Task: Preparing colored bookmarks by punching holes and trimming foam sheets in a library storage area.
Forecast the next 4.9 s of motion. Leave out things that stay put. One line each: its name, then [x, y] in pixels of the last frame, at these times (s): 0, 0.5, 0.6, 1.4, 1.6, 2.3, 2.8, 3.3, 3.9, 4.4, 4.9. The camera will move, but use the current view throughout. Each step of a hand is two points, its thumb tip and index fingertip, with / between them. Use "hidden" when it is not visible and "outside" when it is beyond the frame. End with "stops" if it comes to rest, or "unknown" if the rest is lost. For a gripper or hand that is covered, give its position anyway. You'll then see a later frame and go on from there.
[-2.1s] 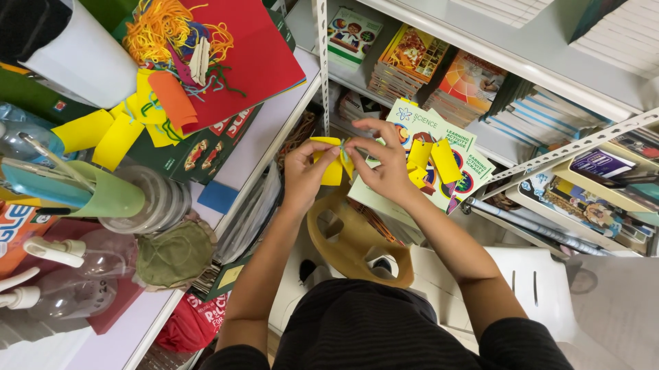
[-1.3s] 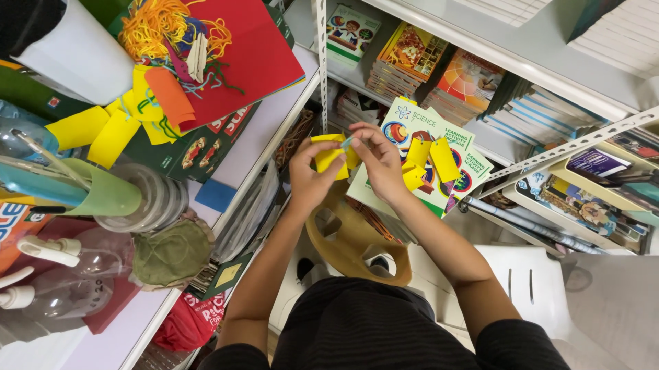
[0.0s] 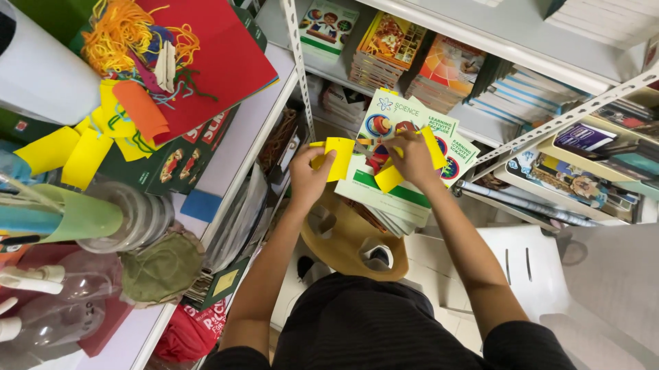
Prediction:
yellow foam tags: [336, 158] [355, 155] [351, 160] [349, 159] [349, 158] [348, 155] [350, 155] [344, 150] [290, 144] [147, 164] [136, 155]
left hand: [333, 154]/[326, 152] [334, 144]/[340, 134] [331, 145]/[335, 124] [341, 148]/[330, 119] [341, 146]/[330, 119] [340, 143]/[332, 119] [342, 146]/[333, 122] [337, 156]/[336, 154] [283, 151]/[282, 150] [144, 174]/[138, 171] [133, 163]/[129, 162]
right hand: [389, 152]/[385, 145] [372, 143]/[370, 139] [366, 150]/[367, 146] [360, 148]/[365, 146] [360, 149]/[362, 146] [361, 145]/[363, 143] [361, 141]/[361, 142] [374, 134]/[370, 134] [340, 145]/[334, 139] [175, 99]/[170, 92] [151, 79]/[160, 49]

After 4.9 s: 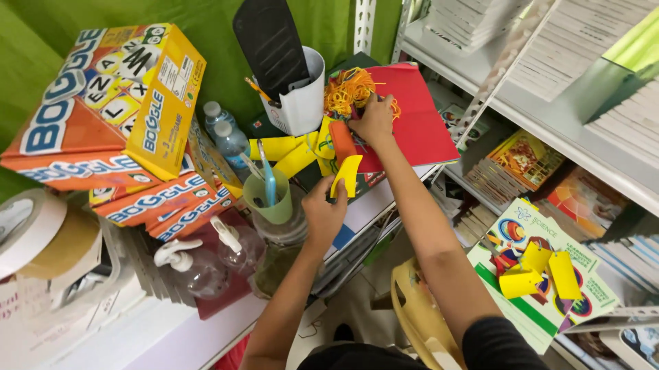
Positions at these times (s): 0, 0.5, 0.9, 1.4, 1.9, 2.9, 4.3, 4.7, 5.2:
yellow foam tags: [347, 176] [365, 171] [414, 202] [461, 243] [474, 249] [480, 249] [491, 251] [489, 245] [482, 239]
pink and cream hole punch: [362, 111] [405, 95] [464, 159] [510, 223] [528, 217] [535, 232] [532, 231] [521, 223] [578, 219]
left hand: [343, 181]/[338, 178] [360, 179]/[358, 177] [406, 205]/[405, 201] [453, 244]/[448, 237] [467, 249]/[463, 241] [474, 249]/[467, 240] [488, 249]/[482, 238] [486, 248]/[479, 239] [473, 242]/[471, 239]
right hand: [353, 123]/[371, 106] [414, 93]/[415, 87] [487, 166]/[461, 150] [541, 206]/[515, 202] [559, 212]/[562, 186] [591, 242]/[563, 203] [611, 227]/[551, 206] [594, 210]/[546, 202] [658, 214]/[610, 192]

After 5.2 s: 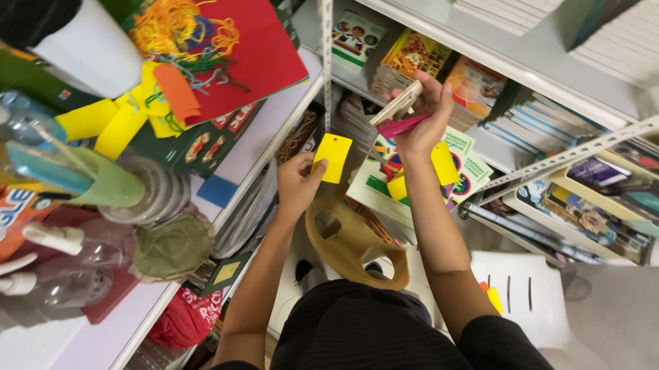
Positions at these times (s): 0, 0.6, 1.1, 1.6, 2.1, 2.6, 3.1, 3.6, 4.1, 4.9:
yellow foam tags: [333, 157] [400, 163] [399, 151] [400, 181] stops
pink and cream hole punch: [401, 112] [465, 160] [477, 163] [467, 161] [436, 164] [362, 160] [251, 120] [199, 56] [197, 67] [199, 73]
stack of orange foam tags: [177, 91] [177, 91] [177, 91] [177, 91] [177, 91] [177, 91] [177, 91] [144, 84] [150, 77] [250, 107]
left hand: [325, 162]/[324, 160] [399, 169]/[394, 162] [392, 153]/[387, 151] [395, 179]/[390, 172] [379, 162]/[371, 151] [350, 181]/[340, 163] [261, 158]/[256, 137] [166, 119]/[155, 96] [167, 103]/[163, 96] [226, 125]/[226, 114]
right hand: [453, 88]/[418, 77] [505, 137]/[480, 133] [516, 141]/[490, 138] [503, 136]/[479, 134] [473, 135]/[447, 136] [382, 128]/[363, 132] [246, 142]/[255, 93] [184, 74]/[205, 27] [195, 79]/[200, 43] [260, 101]/[261, 111]

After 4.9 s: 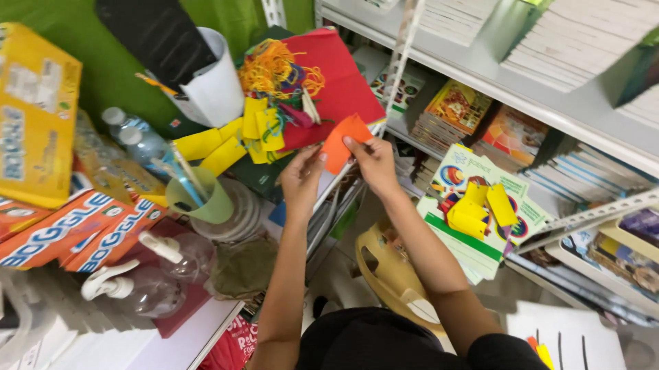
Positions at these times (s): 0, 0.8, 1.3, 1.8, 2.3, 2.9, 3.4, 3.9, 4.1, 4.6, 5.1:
stack of orange foam tags: [345, 143] [388, 162] [382, 166] [388, 167] [379, 167] [380, 162] [383, 166] [386, 166] [389, 164] [390, 161] [395, 162]
left hand: [321, 157]/[320, 148] [367, 165]/[361, 172] [370, 169]/[362, 176] [365, 164]/[370, 166] [364, 162]/[367, 158] [358, 158]/[358, 156] [367, 162]/[373, 160] [371, 163]/[379, 164] [380, 166]/[380, 161] stops
right hand: [350, 138]/[349, 147] [405, 156]/[406, 167] [392, 159]/[390, 160] [400, 161]/[390, 156] [386, 166]/[384, 165] [395, 163]/[396, 158] [389, 165]/[388, 160] [392, 165]/[392, 160] [393, 163]/[395, 159] [400, 156]/[401, 148] [405, 152]/[405, 145]

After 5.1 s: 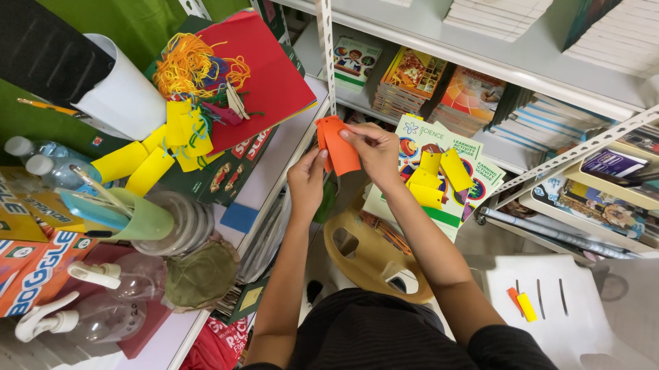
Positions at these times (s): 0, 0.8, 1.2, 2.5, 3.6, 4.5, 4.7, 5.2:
stack of orange foam tags: [338, 145] [334, 142] [334, 142] [360, 139] [358, 150] [368, 150] [365, 145] [360, 143]
red-handled scissors: hidden hidden hidden hidden hidden [390, 167] [383, 165] [362, 163]
left hand: [324, 152]/[326, 146] [323, 152]/[332, 145] [327, 151]/[330, 144] [354, 145]/[359, 142] [354, 157]/[352, 156] [366, 156]/[365, 156] [360, 151]/[359, 151] [354, 150]/[350, 149]
right hand: [345, 133]/[345, 125] [337, 137]/[338, 129] [340, 137]/[341, 132] [375, 149]/[372, 143] [392, 161]/[395, 158] [401, 177]/[402, 168] [404, 178]/[400, 166] [368, 171]/[376, 160]

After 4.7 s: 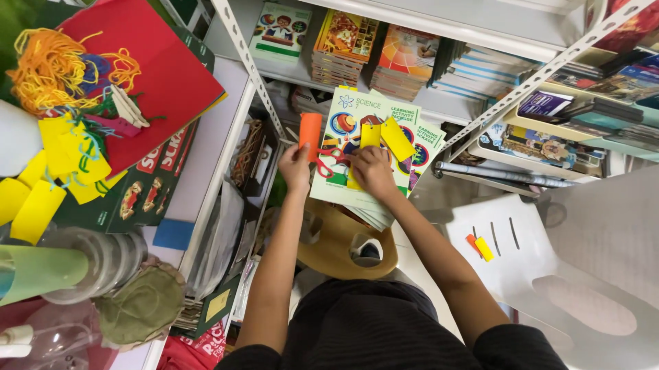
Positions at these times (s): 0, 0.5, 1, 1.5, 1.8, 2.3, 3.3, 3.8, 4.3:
stack of orange foam tags: [310, 137] [300, 139] [281, 146] [281, 139] [283, 141] [285, 140] [284, 136] stops
red-handled scissors: [329, 158] [305, 163] [303, 161] [308, 164] [306, 164] [308, 163] [315, 153] [323, 150] [323, 148]
left hand: [306, 144]/[305, 144] [295, 148]/[291, 147] [275, 157]/[270, 153] [275, 151]/[276, 149] [280, 153]/[282, 152] [282, 153]/[285, 151] [276, 147]/[277, 143] [275, 145]/[274, 140] [277, 147]/[278, 144]
right hand: [353, 169]/[347, 157] [313, 171]/[319, 158] [306, 179]/[312, 169] [306, 176]/[306, 170] [302, 174]/[303, 170] [307, 171]/[306, 174] [321, 171]/[322, 173] [334, 167]/[337, 168] [333, 166]/[338, 168]

